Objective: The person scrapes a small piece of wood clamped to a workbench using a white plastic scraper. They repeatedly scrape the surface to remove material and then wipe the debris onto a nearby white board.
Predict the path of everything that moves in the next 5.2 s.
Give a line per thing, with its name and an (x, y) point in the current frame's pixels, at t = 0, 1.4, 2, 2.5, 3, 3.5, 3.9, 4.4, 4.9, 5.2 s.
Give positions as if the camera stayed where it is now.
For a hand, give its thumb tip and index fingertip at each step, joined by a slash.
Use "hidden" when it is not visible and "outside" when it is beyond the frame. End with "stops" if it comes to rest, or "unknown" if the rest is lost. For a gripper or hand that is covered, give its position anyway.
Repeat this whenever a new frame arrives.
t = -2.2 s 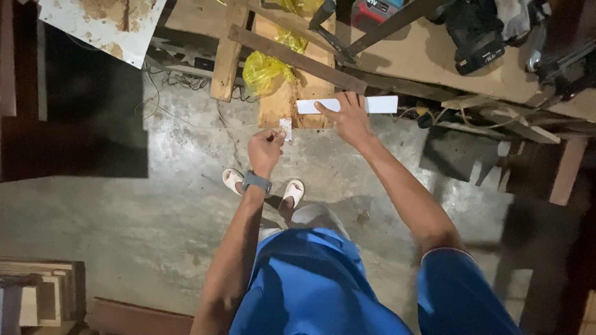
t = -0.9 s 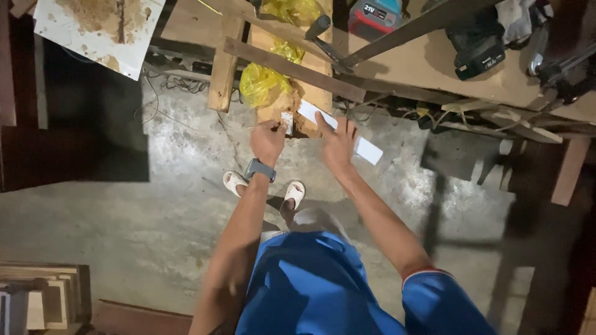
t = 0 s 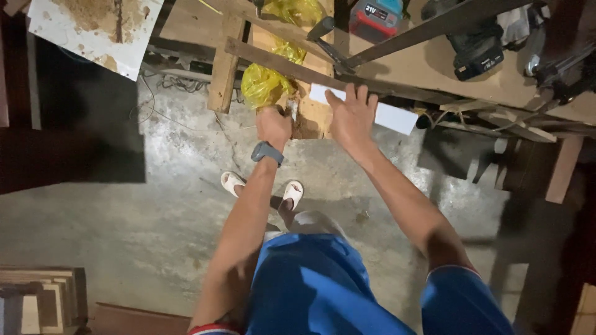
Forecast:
long white plastic strip: (363, 109) (334, 122) (343, 129) (314, 153) (291, 158) (289, 155) (264, 146) (271, 143) (272, 145) (273, 136)
small white plastic scraper: (291, 113) (282, 117) (282, 115) (283, 107) (278, 111) (272, 107) (272, 105) stops
left hand: (288, 115)/(283, 119) (278, 123)/(276, 128) (274, 122)/(274, 130) (276, 111)/(270, 109) (275, 115)/(268, 116) (267, 109)/(259, 119) (266, 109)/(258, 117) (262, 102)/(263, 111) stops
right hand: (342, 113)/(327, 97) (322, 125)/(312, 106) (332, 132)/(316, 117) (310, 135)/(315, 124) (290, 139)/(285, 141) (279, 149)/(284, 151) (256, 140)/(281, 123) (257, 148)/(278, 122) (261, 144)/(286, 120) (257, 140)/(281, 113)

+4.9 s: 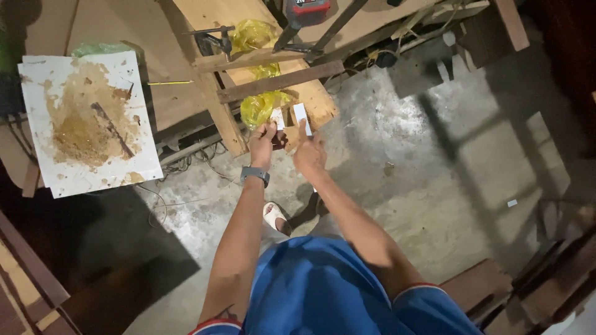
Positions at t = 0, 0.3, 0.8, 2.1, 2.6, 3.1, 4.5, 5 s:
long white plastic strip: (307, 146) (301, 140) (319, 162) (332, 150) (343, 128) (352, 105) (450, 88) (460, 39)
small white plastic scraper: (277, 118) (279, 119) (295, 113) (299, 128) (292, 145) (302, 139) (416, 76) outside
left hand: (271, 123)/(273, 133) (273, 122)/(274, 132) (288, 117)/(284, 127) (291, 127)/(287, 129) (279, 152)/(281, 158) (292, 143)/(293, 151) (374, 104)/(380, 113) (355, 18)/(349, 23)
right hand: (298, 152)/(305, 120) (291, 152)/(296, 118) (314, 175)/(309, 145) (323, 157)/(323, 136) (339, 130)/(319, 118) (349, 109)/(329, 111) (455, 80)/(448, 80) (464, 33)/(459, 29)

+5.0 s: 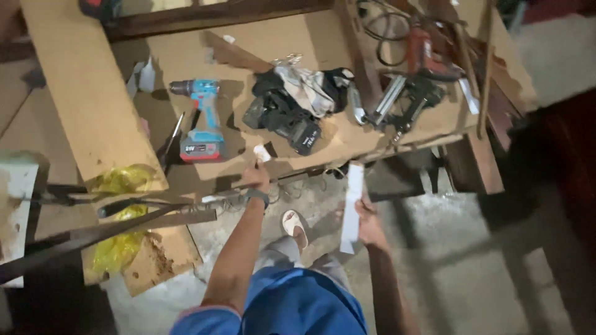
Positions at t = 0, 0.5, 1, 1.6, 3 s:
long white plastic strip: (352, 207) (377, 198) (421, 245) (384, 220) (201, 267)
small white plastic scraper: (262, 154) (290, 146) (337, 131) (330, 138) hidden
left hand: (258, 159)/(257, 160) (288, 154)/(292, 162) (334, 135)/(337, 141) (314, 219)/(319, 220) outside
right hand: (354, 205)/(355, 195) (378, 191)/(375, 180) (423, 237)/(417, 228) (390, 215)/(374, 210) (208, 272)/(176, 269)

